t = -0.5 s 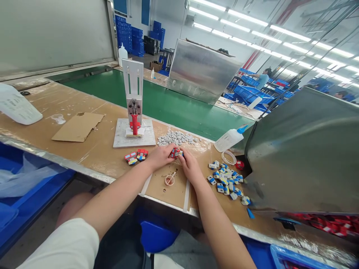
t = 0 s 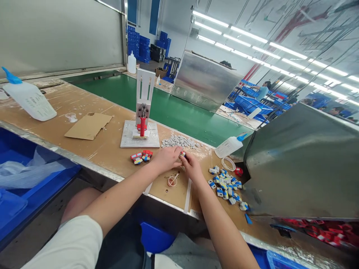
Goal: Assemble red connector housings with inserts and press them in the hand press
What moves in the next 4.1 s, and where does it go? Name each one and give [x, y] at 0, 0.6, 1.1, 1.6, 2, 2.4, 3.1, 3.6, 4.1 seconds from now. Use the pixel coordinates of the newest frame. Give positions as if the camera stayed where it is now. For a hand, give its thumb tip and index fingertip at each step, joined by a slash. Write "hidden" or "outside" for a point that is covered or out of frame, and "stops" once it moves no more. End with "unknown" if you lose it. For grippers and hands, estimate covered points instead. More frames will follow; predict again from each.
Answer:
red connector housing: [159, 148] [131, 138] [116, 121] [126, 123] [137, 128] stops
red housing with fitted insert: [142, 127] [142, 127] [142, 127] [142, 129] [157, 154] stops
red hand press lever: [142, 127] [142, 127] [146, 80] [149, 86] [149, 86] [149, 82] [144, 128] stops
left hand: [180, 162]/[181, 152] [139, 144]/[134, 134] [124, 122]/[122, 119] [122, 119]/[127, 119] [142, 132]/[139, 127] [143, 129]/[142, 125] stops
right hand: [180, 155]/[177, 154] [152, 114]/[155, 111] [151, 82]/[137, 91] [135, 131]/[143, 127] [153, 152]/[159, 153] [140, 84]/[149, 73] [143, 133]/[135, 129] [143, 133]/[136, 128] [145, 135]/[138, 132]

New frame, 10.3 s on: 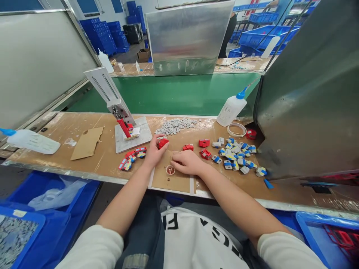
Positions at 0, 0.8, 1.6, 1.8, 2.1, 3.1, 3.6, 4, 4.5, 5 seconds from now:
red connector housing: hidden [161, 144] [167, 143] [170, 145] [172, 147] [165, 134] [163, 124] [171, 127] [175, 129] [176, 132]
thin wooden applicator stick: [171, 165] [173, 165] [187, 144] [184, 142] [180, 144] [172, 168] stops
right hand: [171, 163]/[178, 167] [174, 164]/[185, 165] [192, 137]/[196, 148] [190, 136]/[195, 147] [184, 140]/[191, 149] [171, 166]/[182, 167] [173, 133]/[176, 133] [184, 131]/[187, 132] [184, 130]/[183, 131] [181, 130]/[181, 131]

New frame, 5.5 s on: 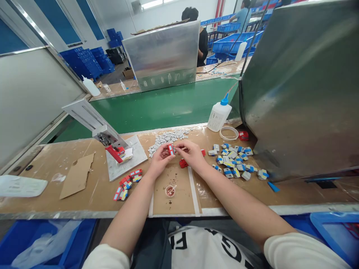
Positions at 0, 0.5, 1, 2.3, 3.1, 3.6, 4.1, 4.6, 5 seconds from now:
red connector housing: [171, 150] [171, 151] [170, 152] [168, 153] [167, 154] [162, 149] [171, 154] [173, 159] [173, 158]
thin wooden applicator stick: [172, 189] [172, 189] [172, 189] [172, 189] [172, 189] [173, 189] [176, 172] [180, 154] [179, 157]
left hand: [175, 156]/[171, 145] [175, 157]/[172, 143] [170, 154]/[174, 144] [171, 157]/[172, 148] [171, 156]/[170, 151] [165, 156]/[164, 143] [176, 162]/[174, 150] [178, 168]/[177, 156] [178, 168]/[176, 155]
right hand: [175, 148]/[174, 149] [174, 148]/[178, 147] [172, 154]/[178, 157] [171, 156]/[176, 162] [170, 157]/[175, 163] [172, 189]/[181, 188] [176, 166]/[187, 170] [183, 150]/[192, 157] [182, 153]/[192, 158]

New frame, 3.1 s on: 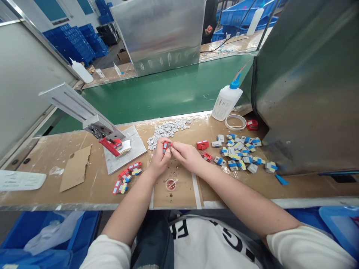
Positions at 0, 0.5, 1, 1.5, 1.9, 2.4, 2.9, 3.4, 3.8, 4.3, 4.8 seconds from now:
red connector housing: [166, 146] [160, 141] [171, 147] [173, 151] stops
thin wooden applicator stick: [173, 183] [173, 183] [176, 166] [181, 146] [180, 150] [180, 151] [172, 181] [174, 170] [179, 149] [178, 151] [179, 153]
left hand: [171, 149]/[170, 143] [164, 149]/[162, 134] [176, 156]/[174, 142] [178, 162]/[177, 148] stops
right hand: [169, 150]/[175, 156] [172, 183]/[182, 182] [177, 159]/[189, 164] [184, 142]/[193, 149] [183, 145]/[194, 151] [183, 147]/[192, 152] [172, 184]/[184, 183] [176, 166]/[189, 168] [182, 146]/[192, 153] [180, 147]/[191, 153] [180, 151]/[192, 155]

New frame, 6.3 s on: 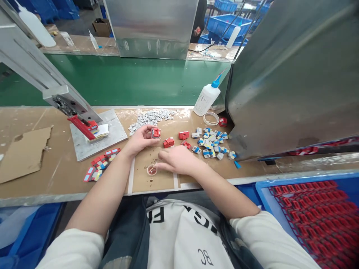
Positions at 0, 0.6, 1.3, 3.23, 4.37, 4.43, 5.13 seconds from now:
red hand press lever: [82, 127] [82, 127] [82, 127] [82, 127] outside outside [56, 144]
red connector housing: [155, 133] [153, 132] [155, 134] [61, 142] [89, 130] [88, 130] [86, 129]
blue and yellow insert: hidden [188, 138] [161, 132] hidden hidden hidden hidden
left hand: [161, 141]/[157, 130] [160, 140]/[156, 127] [160, 139]/[158, 129] [50, 136]/[58, 131] [98, 134]/[89, 123] [98, 134]/[90, 123] [98, 134]/[92, 123]
right hand: [155, 165]/[165, 161] [189, 138]/[186, 135] [161, 135]/[161, 130] unknown

